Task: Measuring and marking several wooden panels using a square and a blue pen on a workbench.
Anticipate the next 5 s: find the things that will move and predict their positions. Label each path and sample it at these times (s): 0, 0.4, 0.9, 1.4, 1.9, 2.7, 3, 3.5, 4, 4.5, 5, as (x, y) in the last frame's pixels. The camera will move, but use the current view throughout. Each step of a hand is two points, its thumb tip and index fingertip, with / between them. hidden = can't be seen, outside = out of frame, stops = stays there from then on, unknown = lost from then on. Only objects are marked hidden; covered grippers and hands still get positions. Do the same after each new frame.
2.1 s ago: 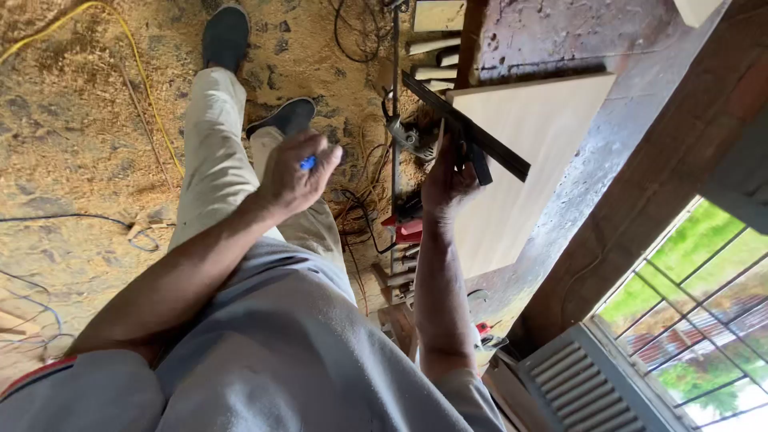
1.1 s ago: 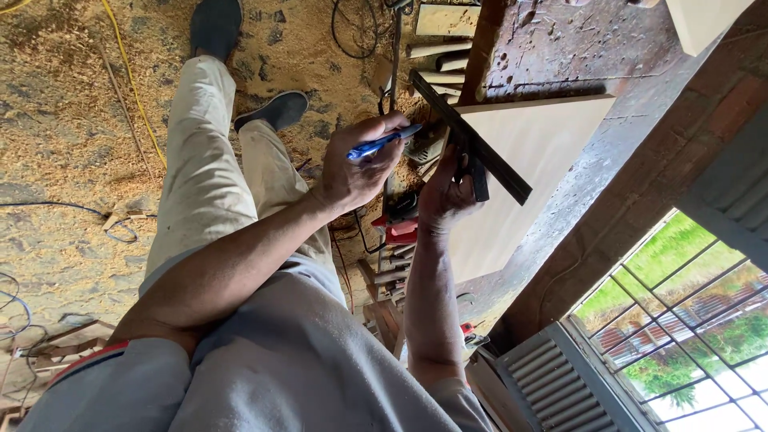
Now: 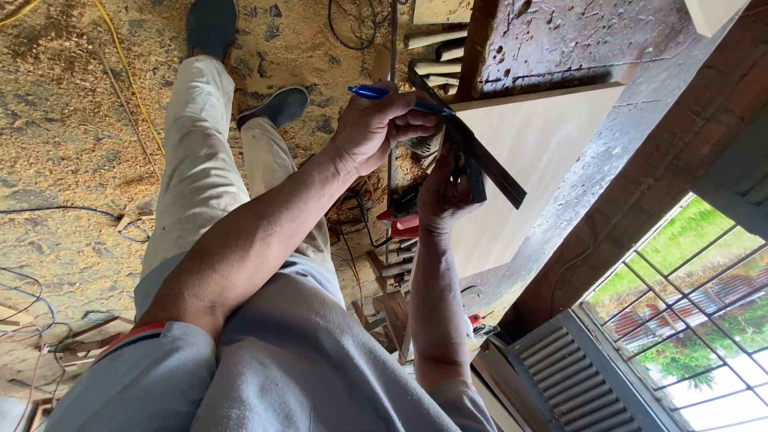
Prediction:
blue pen: (402, 101) (402, 90) (275, 63) (249, 92) (454, 260) (426, 311) (426, 299) (487, 290) (459, 302) (433, 303) (452, 294)
combination square: (469, 144) (471, 144) (449, 162) (474, 307) (488, 289) stops
light wooden panel: (526, 168) (526, 168) (526, 168) (526, 168) (526, 168) (526, 168) (500, 205) (563, 215) (541, 237) (524, 237) (550, 240)
left hand: (409, 97)/(417, 101) (410, 94)/(407, 98) (298, 72)/(295, 69) (271, 117)/(265, 87) (452, 268)/(444, 268) (463, 158)/(456, 117) (468, 129)/(454, 127) (561, 152)/(557, 108) (498, 159)/(483, 157) (460, 142)/(442, 127) (478, 131)/(460, 119)
right hand: (452, 145)/(455, 143) (458, 146)/(464, 140) (434, 176)/(438, 169) (460, 323)/(455, 313) (475, 291)/(474, 290) (427, 304)/(415, 306) (426, 289)/(418, 292) (489, 282)/(476, 280) (456, 296)/(445, 298) (431, 291)/(421, 290) (446, 286)/(443, 289)

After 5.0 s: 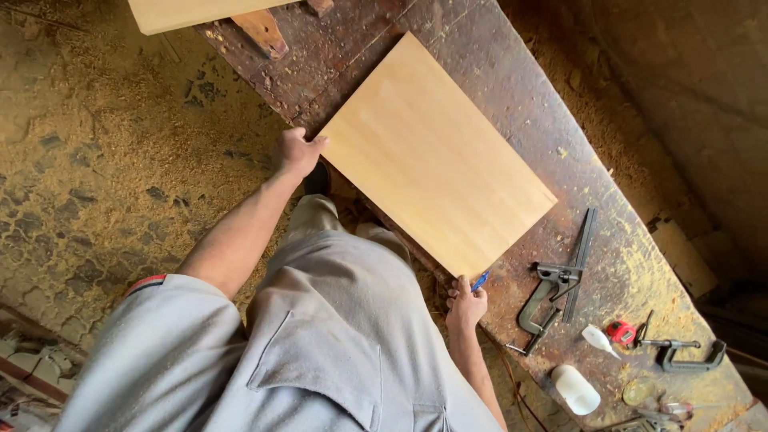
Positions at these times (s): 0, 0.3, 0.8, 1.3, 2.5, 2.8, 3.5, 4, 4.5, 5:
blue pen: (479, 283) (474, 280) (440, 222) (271, 104) outside outside outside (174, 197) (377, 224) (286, 327)
light wooden panel: (438, 162) (431, 163) (346, 125) stops
wooden panel with dark grain streak: hidden hidden hidden hidden outside outside outside (128, 151) (398, 184) (420, 173)
left hand: (324, 136)/(311, 139) (326, 129)/(311, 136) (289, 134)/(281, 137) (39, 138)/(44, 145) outside outside outside outside (257, 171)/(279, 177) (328, 184)/(339, 181)
right hand: (462, 276)/(467, 283) (458, 277)/(459, 281) (450, 207)/(426, 209) (254, 109)/(262, 112) outside outside outside (182, 175)/(169, 159) (376, 200)/(369, 183) (293, 312)/(291, 305)

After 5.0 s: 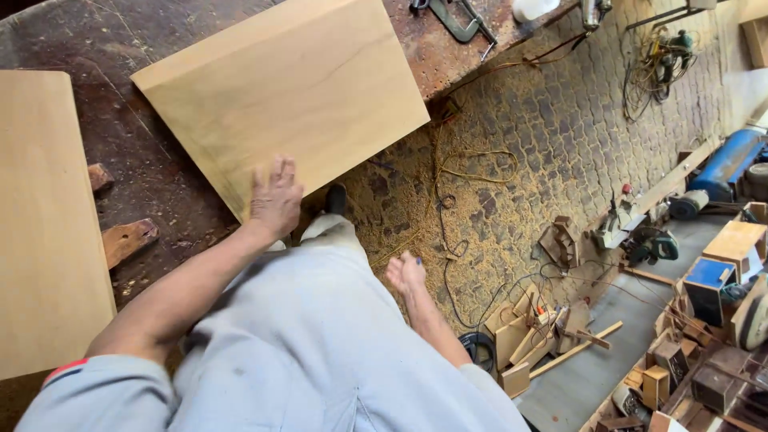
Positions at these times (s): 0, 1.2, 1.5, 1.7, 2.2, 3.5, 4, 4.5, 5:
blue pen: (418, 259) (441, 116) (439, 111) (440, 108) (319, 117) hidden (123, 127) (377, 31) (429, 53)
wooden panel with dark grain streak: (288, 108) (297, 119) (293, 114) (302, 106) (293, 125) stops
plain wooden panel: (46, 222) (46, 222) (46, 222) (46, 222) (18, 268) outside (111, 284) (251, 175) (295, 118)
left hand: (289, 202)/(287, 191) (258, 219)/(262, 224) (252, 222)/(258, 222) (257, 223)/(262, 229) (58, 387)/(94, 363) outside (53, 420)/(74, 419) (151, 289)/(161, 282) (238, 163)/(226, 194)
right hand: (406, 251)/(399, 253) (424, 109)/(421, 99) (422, 106)/(417, 102) (421, 102)/(415, 99) (297, 112)/(297, 90) outside (103, 152)/(120, 150) (350, 41)/(346, 44) (409, 47)/(406, 42)

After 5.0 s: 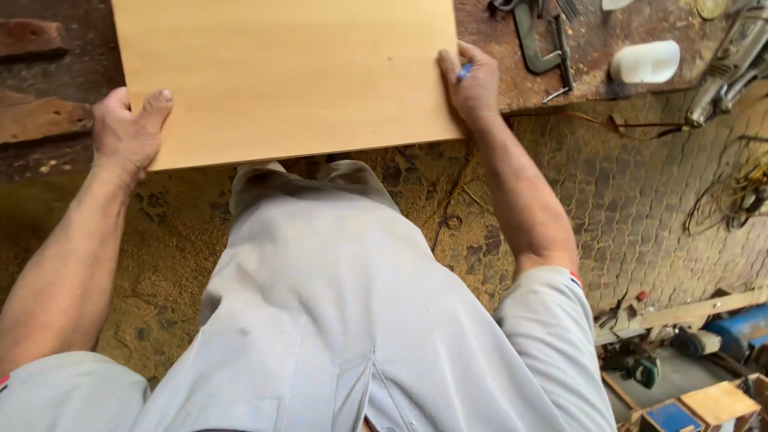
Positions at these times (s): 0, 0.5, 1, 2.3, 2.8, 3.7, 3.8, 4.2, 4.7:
blue pen: (463, 72) (464, 121) (450, 110) (455, 121) (450, 123) (446, 113) (450, 117) (449, 111) (449, 109)
plain wooden panel: (294, 70) (305, 70) (305, 100) (315, 109) (256, 67) (324, 48) (327, 53) (323, 54) (217, 44)
left hand: (166, 91)/(147, 117) (205, 176)/(171, 158) (201, 176)/(180, 180) (197, 170)/(187, 182) (197, 168)/(202, 171) (59, 71)/(89, 93) (32, 42)/(69, 56) (41, 20)/(65, 27) (135, 106)/(141, 116)
right hand: (442, 53)/(445, 45) (448, 135)/(457, 94) (454, 123)/(440, 83) (457, 129)/(440, 95) (438, 137)/(438, 88) (433, 130)/(450, 77) (433, 128)/(449, 76) (433, 124)/(453, 74) (436, 119)/(450, 71)

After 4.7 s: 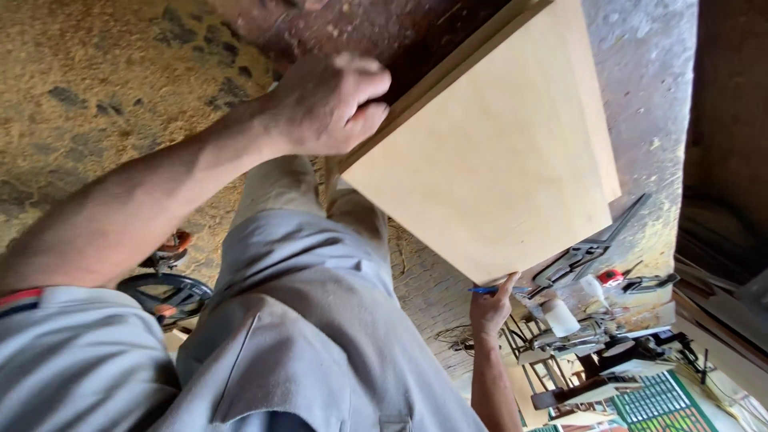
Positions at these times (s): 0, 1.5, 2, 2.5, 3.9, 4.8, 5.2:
blue pen: (497, 290) (503, 282) (464, 292) hidden (588, 271) (509, 321) (551, 303)
plain wooden panel: (492, 156) (491, 162) (419, 168) (406, 158) (478, 160) stops
left hand: (385, 108)/(370, 108) (326, 168)/(331, 172) (303, 142)/(286, 146) (323, 152)/(301, 152) (535, 234)/(519, 220) (528, 225)/(510, 215) (534, 226)/(517, 213)
right hand: (482, 283)/(521, 275) (489, 286)/(511, 276) (481, 287)/(486, 281) unknown

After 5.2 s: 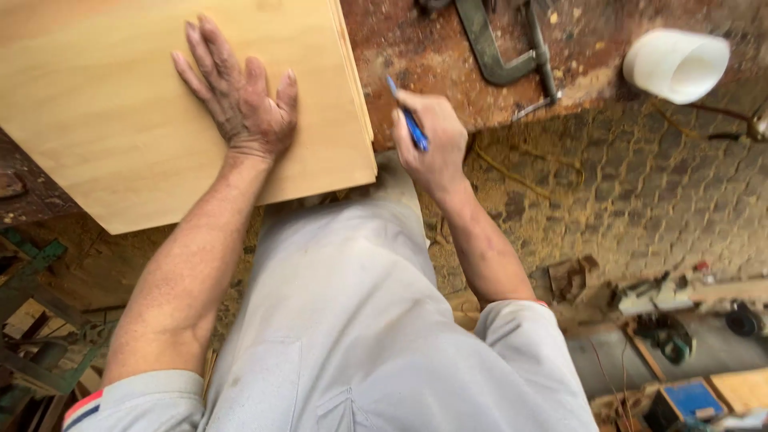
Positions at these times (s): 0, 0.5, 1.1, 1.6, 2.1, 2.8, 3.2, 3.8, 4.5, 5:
blue pen: (408, 116) outside (395, 177) (318, 191) outside outside outside outside (40, 233) (98, 268)
left hand: (283, 76)/(264, 88) (293, 78)/(269, 93) (291, 80)/(270, 94) (302, 196)/(281, 129) outside outside outside outside (56, 234)/(68, 252) (95, 220)/(105, 225)
right hand: (400, 114)/(400, 98) outside (391, 173)/(385, 165) (313, 206)/(321, 203) (69, 163)/(14, 126) (55, 140)/(1, 99) (68, 135)/(13, 97) (62, 135)/(6, 96) (63, 140)/(7, 100) (140, 122)/(108, 77)

